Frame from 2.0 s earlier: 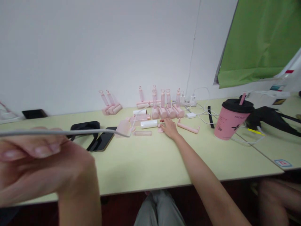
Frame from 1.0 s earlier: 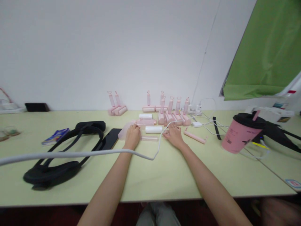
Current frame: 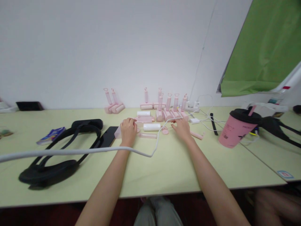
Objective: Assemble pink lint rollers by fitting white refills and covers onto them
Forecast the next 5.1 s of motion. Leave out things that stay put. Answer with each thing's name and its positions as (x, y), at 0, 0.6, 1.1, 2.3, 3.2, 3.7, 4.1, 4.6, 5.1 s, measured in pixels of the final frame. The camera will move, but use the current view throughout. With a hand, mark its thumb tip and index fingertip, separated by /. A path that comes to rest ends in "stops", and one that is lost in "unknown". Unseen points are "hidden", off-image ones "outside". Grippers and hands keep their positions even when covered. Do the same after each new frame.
white lint roller refill: (151, 127) (154, 127) (151, 128) (158, 127) (159, 127) (159, 126) (158, 128) stops
round pink end cap: (165, 131) (165, 132) (165, 128) (168, 124) (168, 125) (169, 125) (168, 127) hidden hidden
left hand: (135, 124)/(137, 122) (148, 129)/(150, 121) (147, 131)/(147, 125) (153, 130)/(153, 125) (153, 129)/(153, 125) (152, 126)/(152, 123) (157, 133)/(154, 124) stops
right hand: (172, 125)/(172, 123) (164, 135)/(163, 132) (166, 129)/(163, 129) (168, 120)/(167, 121) (168, 121)/(167, 121) (168, 120)/(168, 120) (166, 121)/(165, 122) (167, 121)/(165, 118) (165, 122)/(163, 122)

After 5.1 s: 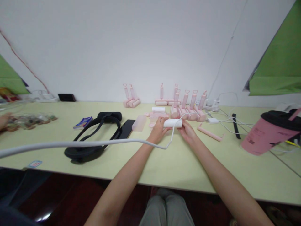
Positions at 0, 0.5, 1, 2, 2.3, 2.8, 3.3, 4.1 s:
round pink end cap: (152, 126) (152, 125) (152, 124) (162, 121) (162, 120) (165, 118) (165, 117) (166, 115)
left hand: (172, 128)/(170, 119) (160, 120)/(160, 114) (153, 125)/(155, 123) (164, 125)/(162, 118) (165, 122)/(161, 115) (166, 121)/(167, 117) (166, 122)/(165, 114) (170, 124)/(168, 112)
right hand: (181, 118)/(179, 118) (176, 123)/(177, 120) (181, 121)/(183, 120) (178, 122)/(180, 120) (177, 122)/(179, 120) stops

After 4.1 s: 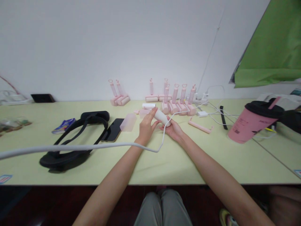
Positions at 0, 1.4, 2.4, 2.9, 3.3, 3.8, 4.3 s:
white lint roller refill: (162, 117) (159, 121) (147, 113) (157, 118) (164, 120) (170, 118) (172, 118)
pink roller frame: (199, 127) (199, 127) (195, 125) (174, 152) stops
round pink end cap: (155, 112) hidden hidden hidden hidden (168, 126) (165, 126)
left hand: (160, 122)/(157, 109) (158, 126)/(156, 118) (150, 118)/(145, 111) (160, 123)/(156, 115) (161, 134)/(158, 112) (158, 144)/(165, 121) (168, 133)/(168, 128)
right hand: (167, 117)/(164, 117) (161, 126)/(161, 115) (183, 120)/(182, 118) (165, 119)/(166, 116) (165, 123)/(164, 117) (170, 118)/(171, 115) (172, 116)/(172, 115)

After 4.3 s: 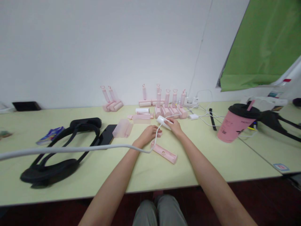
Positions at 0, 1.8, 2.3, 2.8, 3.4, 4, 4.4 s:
white lint roller refill: (165, 122) (160, 124) (163, 130) (163, 129) (162, 131) (163, 131) (163, 129)
round pink end cap: (159, 131) (153, 119) (159, 124) (163, 121) hidden hidden hidden
left hand: (162, 138)/(161, 133) (156, 125)/(154, 114) (160, 130)/(160, 121) (165, 136)/(163, 119) (163, 139)/(164, 119) (166, 141)/(165, 119) (164, 140)/(161, 117)
right hand: (165, 121)/(165, 120) (160, 122)/(158, 121) (160, 121)/(157, 127) (166, 117)/(160, 123) (166, 116)/(156, 121) (166, 116)/(158, 125) unknown

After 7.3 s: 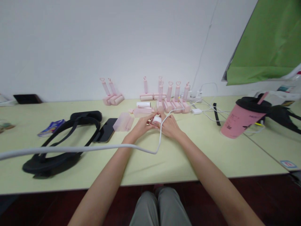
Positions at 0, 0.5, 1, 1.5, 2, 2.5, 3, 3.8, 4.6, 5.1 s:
white lint roller refill: (158, 120) (151, 111) (156, 116) (154, 119) (157, 119) (153, 120) (155, 123) (159, 121) (148, 116) (156, 115)
pink roller frame: (156, 124) (151, 117) (157, 122) (157, 125) (157, 129) (154, 132) (157, 131) (161, 129) (153, 115) (155, 111)
left hand: (156, 126)/(158, 112) (145, 116)/(143, 108) (154, 124)/(151, 116) (160, 128)/(156, 112) (164, 127)/(159, 113) (160, 124)/(156, 115) (163, 124)/(159, 116) (165, 126)/(161, 114) (148, 110)/(139, 103) (151, 118)/(149, 112)
right hand: (155, 122)/(156, 113) (158, 121)/(158, 116) (163, 113)/(162, 109) (156, 117)/(156, 113) (161, 117)/(163, 120) (159, 117)/(158, 116) (162, 115)/(159, 115) (164, 112)/(161, 115) (149, 123)/(150, 115) (163, 114)/(166, 108)

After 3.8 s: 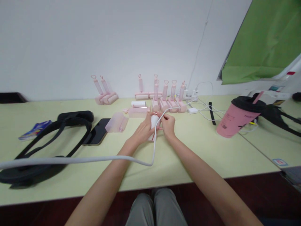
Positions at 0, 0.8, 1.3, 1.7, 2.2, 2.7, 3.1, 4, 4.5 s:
white lint roller refill: (154, 122) (142, 117) (151, 116) (152, 117) (179, 122) (182, 120) (182, 120) (182, 120) hidden
pink roller frame: (157, 130) (148, 116) (151, 111) (152, 111) (175, 122) (174, 123) (174, 123) hidden hidden
translucent pink roller handle: (123, 124) (123, 124) (123, 124) (123, 124) (122, 124) (124, 121) (133, 120) (139, 121) (141, 120)
left hand: (160, 127)/(156, 115) (143, 111)/(133, 103) (146, 118)/(144, 112) (146, 117)/(143, 112) (129, 122)/(130, 118) (126, 123)/(130, 119) (136, 122)/(135, 118) (140, 118)/(136, 108) (142, 118)/(139, 113)
right hand: (159, 113)/(156, 115) (144, 124)/(145, 115) (158, 114)/(161, 108) (161, 113)/(163, 108) (184, 113)/(185, 115) (165, 118)/(167, 122) (152, 125)/(153, 116) (160, 120)/(158, 116) (170, 127)/(167, 117)

